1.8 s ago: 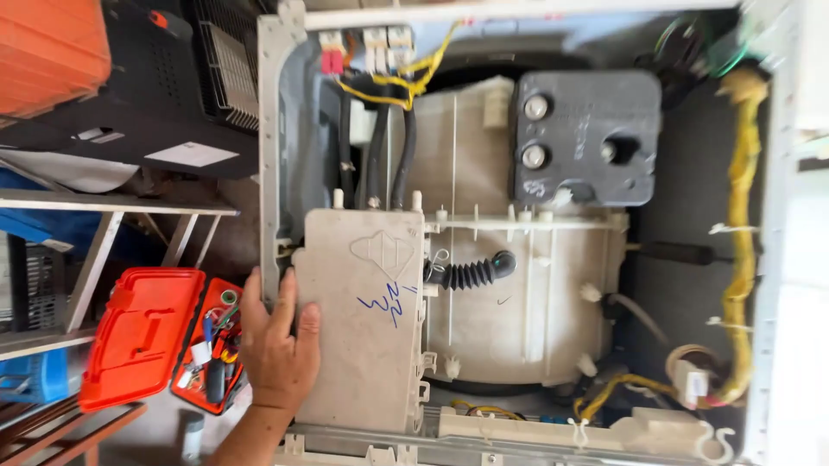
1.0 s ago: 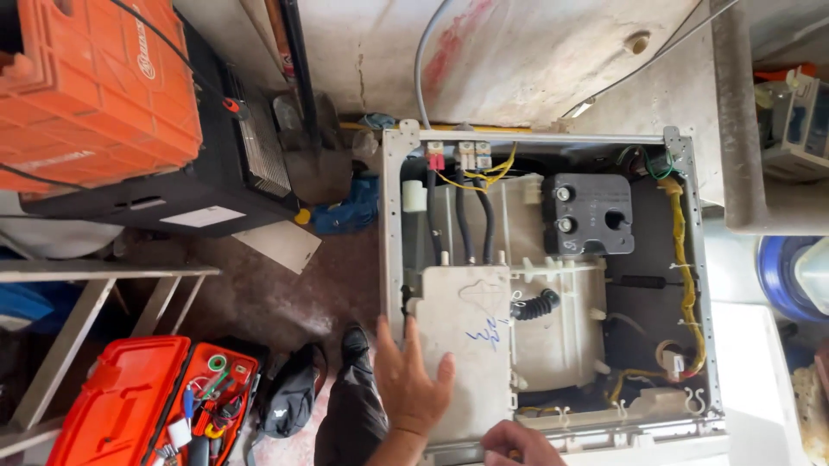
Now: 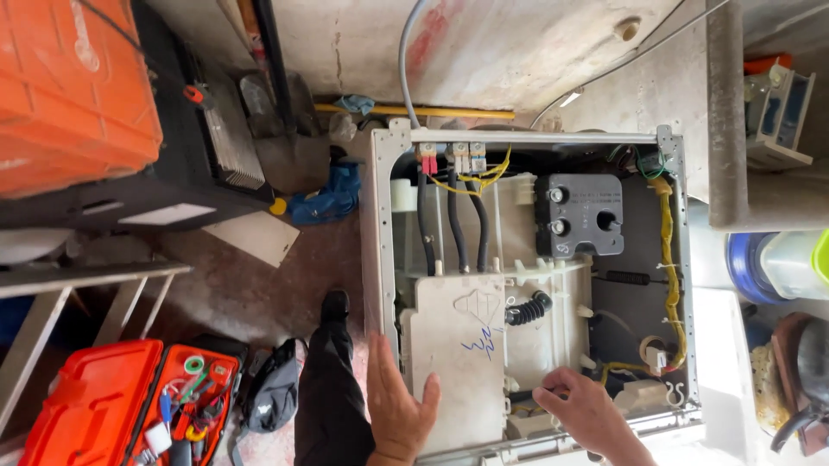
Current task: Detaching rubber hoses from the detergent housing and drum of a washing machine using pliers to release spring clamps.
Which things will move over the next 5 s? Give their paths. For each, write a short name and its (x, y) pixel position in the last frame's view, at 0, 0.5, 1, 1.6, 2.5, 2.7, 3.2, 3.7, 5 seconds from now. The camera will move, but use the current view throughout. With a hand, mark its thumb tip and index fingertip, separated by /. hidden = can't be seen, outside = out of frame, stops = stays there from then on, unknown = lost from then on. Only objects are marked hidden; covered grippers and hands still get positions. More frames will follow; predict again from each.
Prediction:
orange and black pliers: hidden (536, 425) (525, 395) (540, 244) (519, 212) (514, 211) (501, 217) (496, 218) (482, 211)
left hand: (431, 373)/(384, 338) (438, 280)/(435, 275) (464, 268)/(448, 269) (458, 268)/(452, 277) (454, 274)/(450, 278) (454, 275)/(447, 277) (472, 257)/(468, 260) (478, 252)/(475, 251) (481, 248)/(475, 248)
right hand: (537, 389)/(543, 397) (540, 366)/(515, 362) (562, 378)/(539, 354) (579, 203)/(560, 231) (527, 194)/(506, 186) (520, 189)/(495, 184) (501, 192)/(481, 192) (494, 188)/(476, 191) (480, 187)/(477, 187)

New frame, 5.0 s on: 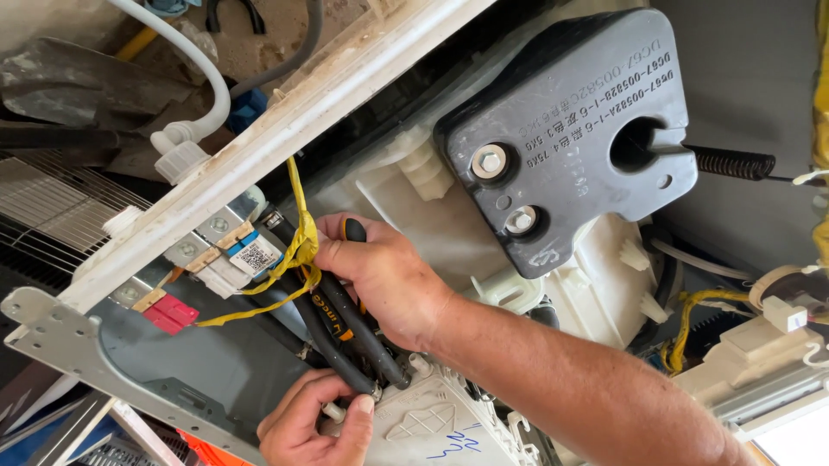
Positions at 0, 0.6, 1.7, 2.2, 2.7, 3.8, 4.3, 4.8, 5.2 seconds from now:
orange and black pliers: (339, 311) (350, 307) (346, 308) (343, 295) (361, 287) (374, 265) (389, 275) (386, 285) (368, 297)
left hand: (366, 390)/(357, 394) (367, 394)/(356, 398) (378, 403)/(354, 415) (377, 393)/(364, 391) (382, 386)/(367, 385) (387, 383)/(372, 382) (389, 385)/(373, 384) (387, 382)/(372, 379) (386, 383)/(369, 377)
right hand: (314, 254)/(311, 254) (308, 229)/(303, 261) (318, 213)/(328, 256) (324, 217)/(336, 264) (328, 242)/(297, 238) (343, 264)/(338, 267) (351, 234)/(383, 260) (360, 232)/(341, 263) (355, 237)/(327, 260)

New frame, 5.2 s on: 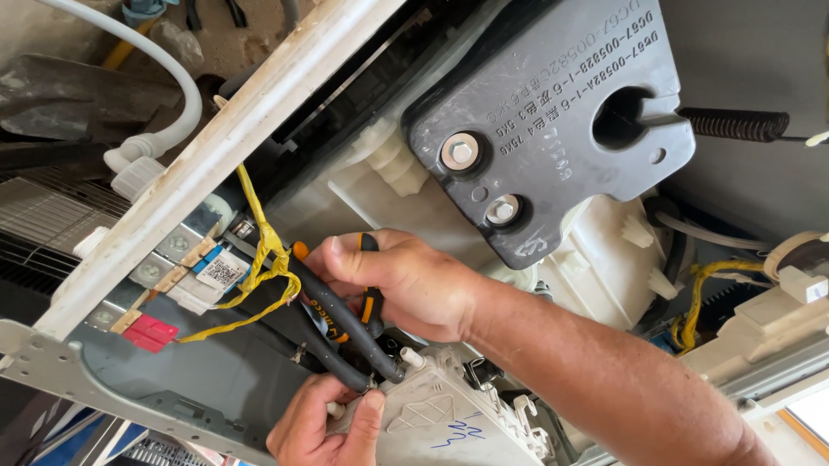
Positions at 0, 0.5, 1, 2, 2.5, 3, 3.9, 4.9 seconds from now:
orange and black pliers: (350, 304) (346, 303) (345, 309) (329, 312) (340, 304) (344, 305) (342, 309) (333, 314)
left hand: (374, 389)/(359, 383) (375, 390)/(358, 391) (375, 388)/(357, 396) (374, 389)/(358, 398) (374, 388)/(357, 397) (374, 388)/(357, 399) (379, 393)/(366, 377) (377, 394)/(361, 353)
right hand: (329, 247)/(307, 268) (302, 234)/(293, 258) (300, 241)/(297, 270) (297, 251)/(310, 264) (297, 247)/(299, 257) (298, 239)/(305, 253) (305, 232)/(298, 260) (280, 230)/(281, 271)

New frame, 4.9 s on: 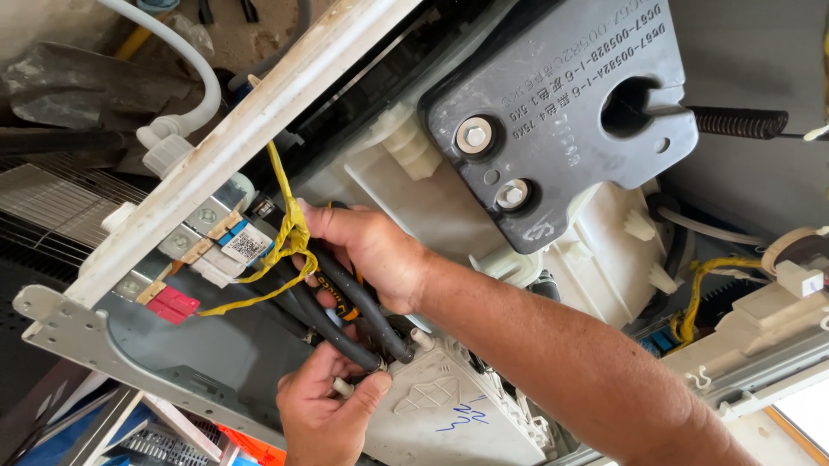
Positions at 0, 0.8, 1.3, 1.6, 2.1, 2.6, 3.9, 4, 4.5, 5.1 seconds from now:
orange and black pliers: (343, 291) (346, 284) (343, 267) (349, 266) (336, 296) (338, 288) (350, 305) (351, 308) (348, 314) (350, 328)
metal spring hose clamp: (381, 366) (381, 366) (381, 366) (381, 366) (381, 366) (381, 366) (363, 349) (362, 348) hidden hidden
left hand: (383, 374)/(367, 334) (377, 379)/(353, 343) (377, 374)/(357, 344) (376, 377)/(360, 348) (375, 378)/(357, 349) (374, 378)/(357, 352) (359, 360)/(358, 365) (355, 359)/(356, 363) (352, 343)/(350, 367) (349, 338)/(348, 362)
right hand: (294, 207)/(293, 249) (299, 194)/(323, 245) (310, 198)/(338, 246) (322, 197)/(343, 254) (284, 195)/(322, 248) (292, 191)/(320, 253) (291, 169)/(293, 220) (291, 165)/(296, 221) (295, 166)/(350, 227) (301, 178)/(356, 242)

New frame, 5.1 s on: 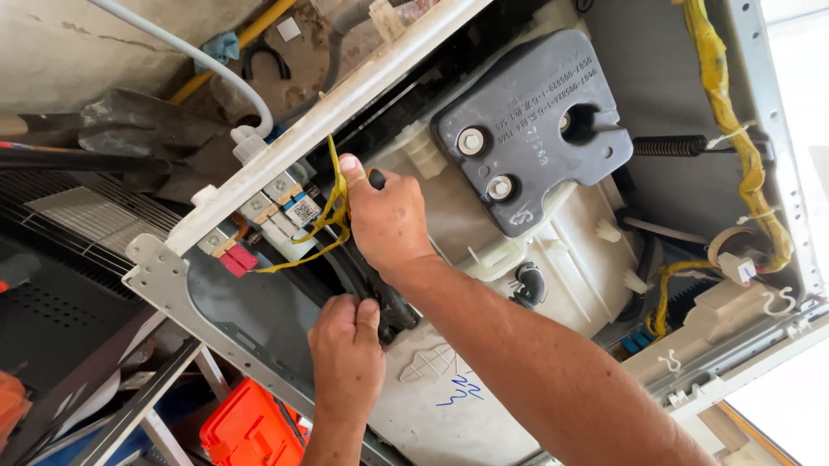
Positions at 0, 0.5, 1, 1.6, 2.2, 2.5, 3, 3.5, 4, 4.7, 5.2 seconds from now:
orange and black pliers: (374, 272) (376, 268) (387, 228) (464, 272) (383, 255) (365, 254) (369, 250) (374, 247) (369, 255) (393, 246) (412, 242)
left hand: (366, 304)/(364, 327) (363, 302)/(365, 326) (361, 300)/(362, 331) (361, 294)/(357, 336) (383, 346)/(342, 332) (341, 366)/(327, 341) (281, 374)/(299, 347) (326, 355)/(312, 336) (386, 337)/(344, 326) (410, 323)/(361, 306) (410, 321)/(357, 310)
right hand: (345, 155)/(382, 204) (350, 157)/(372, 211) (392, 173)/(367, 158) (513, 247)/(473, 177) (386, 192)/(342, 196) (362, 206)/(337, 210) (371, 202)/(336, 212) (370, 191)/(341, 219) (368, 189)/(337, 216) (374, 189)/(346, 214) (408, 195)/(373, 205)

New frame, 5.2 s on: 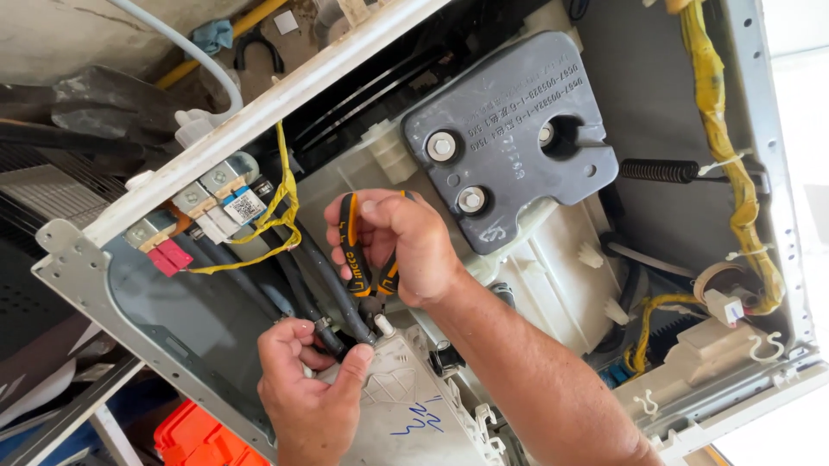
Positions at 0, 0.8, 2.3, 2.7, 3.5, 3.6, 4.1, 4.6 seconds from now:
orange and black pliers: (369, 265) (376, 258) (314, 203) (347, 211) outside outside (398, 462) outside
metal spring hose clamp: (368, 335) (366, 330) (336, 265) stops
left hand: (364, 349)/(308, 332) (360, 343)/(309, 329) (357, 330)/(318, 320) (355, 330)/(319, 319) outside/(334, 449) outside/(361, 462) (405, 441)/(391, 405) (389, 444)/(388, 408)
right hand: (367, 214)/(330, 221) (388, 212)/(340, 208) (308, 131)/(298, 160) (359, 176)/(317, 106) outside (357, 381)/(368, 332) (317, 326)/(383, 327) (326, 299)/(376, 326)

